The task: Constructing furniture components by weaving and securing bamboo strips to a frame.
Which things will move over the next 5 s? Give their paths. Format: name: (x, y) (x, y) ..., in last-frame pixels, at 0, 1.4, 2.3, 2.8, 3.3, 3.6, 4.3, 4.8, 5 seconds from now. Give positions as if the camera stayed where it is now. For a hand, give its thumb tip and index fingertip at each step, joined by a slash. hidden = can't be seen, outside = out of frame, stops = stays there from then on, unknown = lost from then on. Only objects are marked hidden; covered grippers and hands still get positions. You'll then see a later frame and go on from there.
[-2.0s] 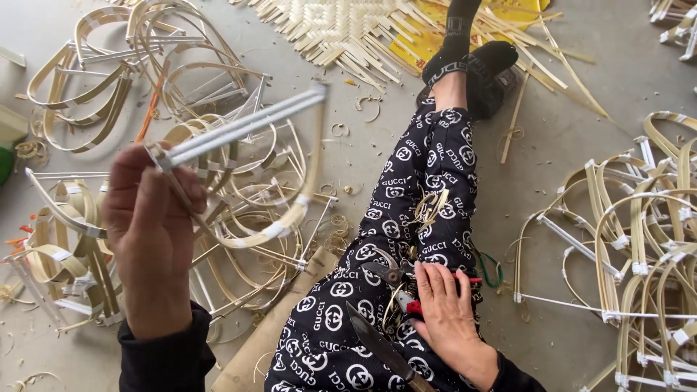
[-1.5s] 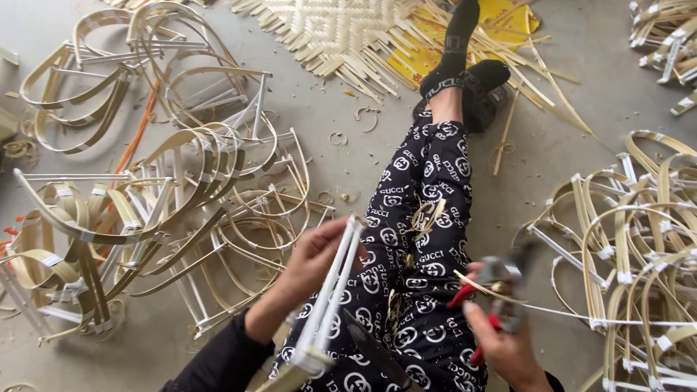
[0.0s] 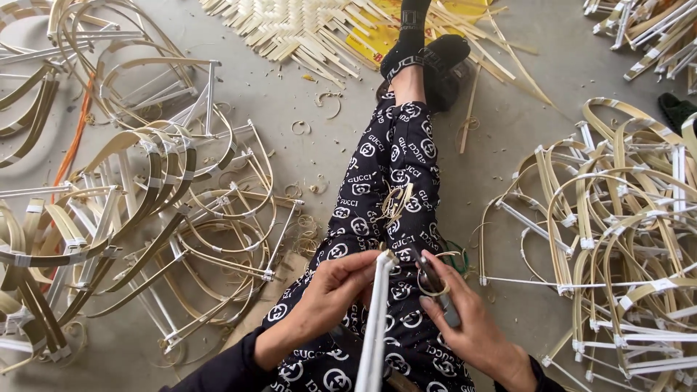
U-shaped bamboo frame with white crossbars: (376, 321) (325, 230) (348, 242) (323, 304) (386, 273) (419, 298) (432, 316) (440, 327) (458, 335)
red-handled pruning shears: (432, 283) (393, 232) stops
knife with dark blade and wooden handle: (381, 368) (362, 346) (406, 310) (403, 338) (432, 327) (421, 323) (372, 361) (358, 371) (361, 371)
left hand: (374, 267)/(391, 257) (247, 190)/(254, 173) (332, 267)/(324, 195) (356, 204)/(364, 193) (321, 223)/(328, 228) (359, 280)/(371, 283) (358, 294)/(376, 297) (339, 307)/(356, 310) (350, 305)/(365, 309)
right hand: (420, 301)/(422, 257) (358, 341)/(366, 316) (387, 271)/(380, 243) (372, 312)/(357, 296) (410, 275)/(394, 255) (396, 282)/(385, 274) (366, 346)/(366, 304) (354, 360)/(350, 320) (359, 363)/(358, 315)

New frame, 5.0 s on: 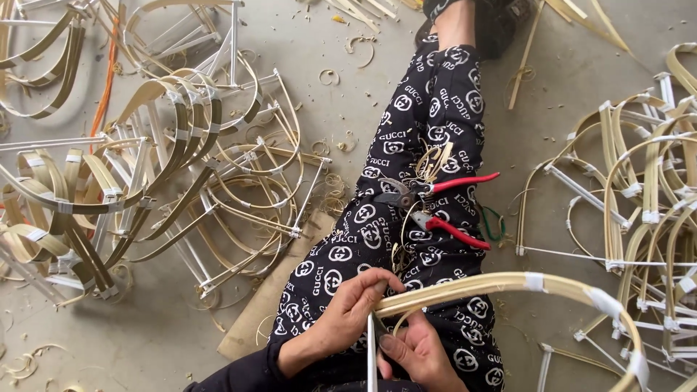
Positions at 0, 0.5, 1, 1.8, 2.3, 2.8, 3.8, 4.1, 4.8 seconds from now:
U-shaped bamboo frame with white crossbars: (501, 327) (464, 312) (464, 327) (385, 328) (400, 313) (399, 313) (312, 222) (266, 224) (371, 292)
knife with dark blade and wooden handle: (392, 354) (402, 347) (377, 367) (403, 348) (406, 338) (467, 347) (421, 248) (415, 228) (437, 334)
left hand: (383, 281)/(398, 287) (343, 302)/(359, 303) (343, 322)/(359, 327) (310, 338)/(328, 333) (380, 313)/(399, 302) (373, 313)/(388, 300) (373, 253)/(386, 251) (346, 253)/(347, 280) (354, 272)/(376, 265)
right hand: (386, 339)/(388, 290) (399, 330)/(396, 287) (373, 363)/(367, 318) (389, 318)/(383, 306) (391, 337)/(408, 308) (449, 315)/(431, 285) (412, 238)/(401, 207) (388, 225)/(374, 195) (407, 287)/(391, 248)

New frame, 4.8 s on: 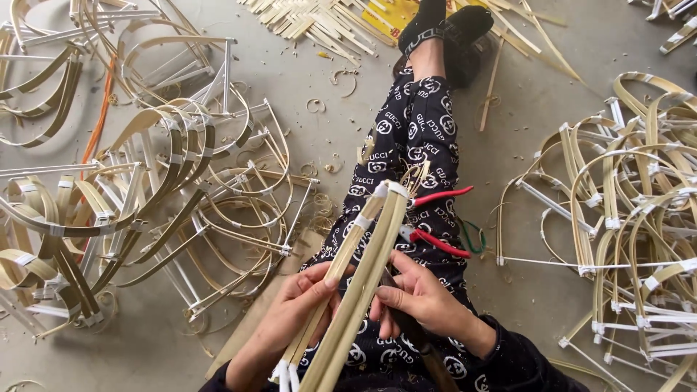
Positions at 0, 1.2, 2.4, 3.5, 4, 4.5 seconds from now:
U-shaped bamboo frame with white crossbars: (348, 294) (266, 271) (301, 262) (624, 208) hidden hidden
U-shaped bamboo frame with white crossbars: (253, 150) (253, 150) (253, 150) (253, 150) (245, 152) (442, 254)
knife with dark blade and wooden handle: (414, 332) (378, 350) (421, 297) (434, 317) stops
left hand: (331, 275)/(352, 269) (342, 271)/(353, 247) (336, 285)/(355, 277) (286, 209)/(283, 189) (265, 182)/(266, 173) (326, 333)/(344, 328)
right hand: (382, 286)/(366, 252) (359, 335)/(367, 278) (397, 274)/(398, 246) (619, 249)/(612, 247) (520, 245)/(509, 230) (426, 222)/(405, 220)

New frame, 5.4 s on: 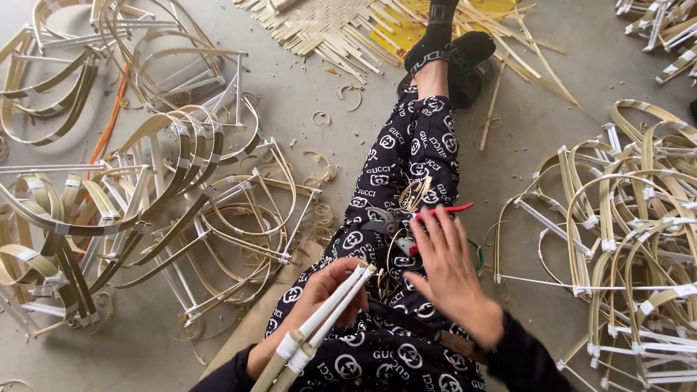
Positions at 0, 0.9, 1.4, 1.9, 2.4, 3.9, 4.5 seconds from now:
U-shaped bamboo frame with white crossbars: (310, 332) (321, 323) (361, 322) (373, 325) (379, 330) (387, 317) (382, 313)
red-handled pruning shears: (408, 229) (457, 293) (508, 290) (433, 294) (407, 300) (404, 282) (469, 294)
left hand: (358, 281)/(370, 269) (353, 270)/(369, 266) (362, 281)/(376, 276) (375, 281)/(390, 274) (375, 292)/(392, 279) (389, 270)/(397, 237) (388, 272)/(403, 263)
right hand: (405, 276)/(416, 217) (456, 326)/(415, 290) (466, 293)/(478, 250) (426, 306)/(429, 258) (409, 315)/(414, 259) (391, 277)/(382, 267) (444, 305)/(436, 297)

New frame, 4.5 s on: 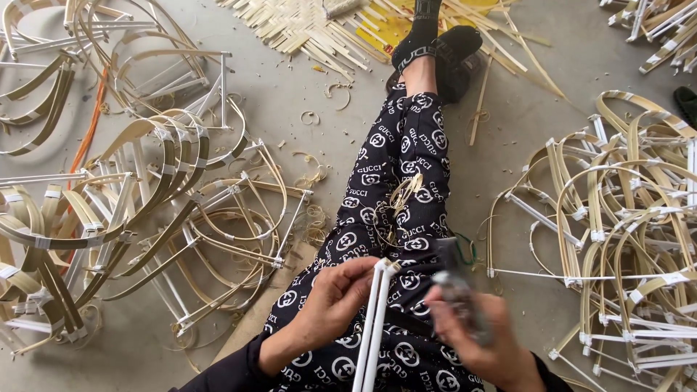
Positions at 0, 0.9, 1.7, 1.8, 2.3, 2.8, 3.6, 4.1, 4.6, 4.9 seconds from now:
U-shaped bamboo frame with white crossbars: (372, 327) (373, 337) (369, 336) (372, 336) (365, 331) (292, 312) (377, 307) (394, 290) (393, 294) (414, 328)
red-handled pruning shears: (460, 296) (431, 294) (403, 300) (403, 299) (399, 284) (409, 237) (400, 230) stops
knife with dark blade and wooden handle: (425, 331) (425, 331) (425, 331) (425, 331) (425, 331) (425, 331) (397, 331) (416, 293) (413, 354) (398, 368)
left hand: (378, 280)/(393, 270) (376, 292)/(390, 281) (372, 294)/(384, 280) (372, 294)/(385, 280) (367, 283)/(380, 274) (329, 251)/(344, 242) (360, 229)/(369, 202) (355, 291)/(368, 287) (350, 297)/(362, 298) (360, 312)/(372, 317)
right hand: (435, 311)/(427, 303) (421, 312)/(429, 265) (405, 320)/(414, 270) (402, 320)/(414, 269) (400, 289)/(401, 268) (383, 264)/(407, 207) (361, 294)/(347, 285) (388, 264)/(383, 269) (388, 319)/(375, 287) (386, 345)/(375, 311)

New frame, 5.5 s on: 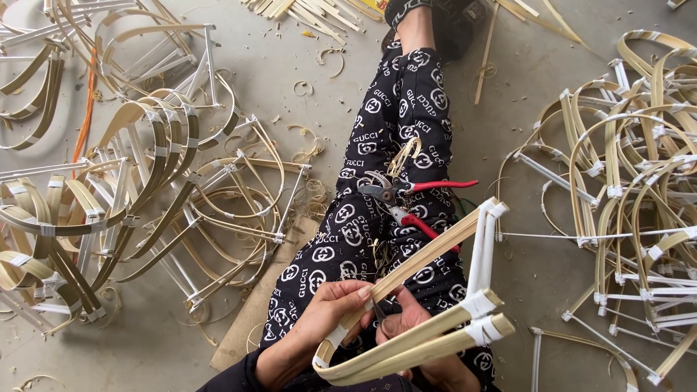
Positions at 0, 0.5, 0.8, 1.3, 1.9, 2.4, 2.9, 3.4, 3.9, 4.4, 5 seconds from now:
U-shaped bamboo frame with white crossbars: (419, 305) (391, 339) (415, 339) (447, 327) (432, 331) (426, 318) (410, 328) (431, 312) (405, 343) (436, 327) (393, 354)
knife with dark blade and wooden handle: (397, 343) (405, 339) (403, 340) (394, 346) (388, 346) (375, 349) (414, 328) (377, 344) (419, 328) (383, 353) (399, 343)
left hand: (365, 289)/(379, 295) (327, 345)/(340, 345) (335, 328)/(348, 332) (366, 307)/(379, 316) (346, 335)/(358, 347) (350, 325)/(365, 329) (342, 333)/(356, 334) (356, 314)/(372, 313) (331, 352)/(348, 351) (363, 320)/(378, 321) (324, 362)/(341, 361)
right hand: (394, 326)/(378, 284) (388, 327)/(383, 313) (396, 323)/(388, 293) (390, 334)/(393, 294) (386, 343)/(380, 323) (379, 344)/(376, 305) (416, 315)/(409, 293) (379, 338)/(382, 294) (420, 315)/(416, 286) (380, 344)/(384, 303) (403, 332)/(393, 306)

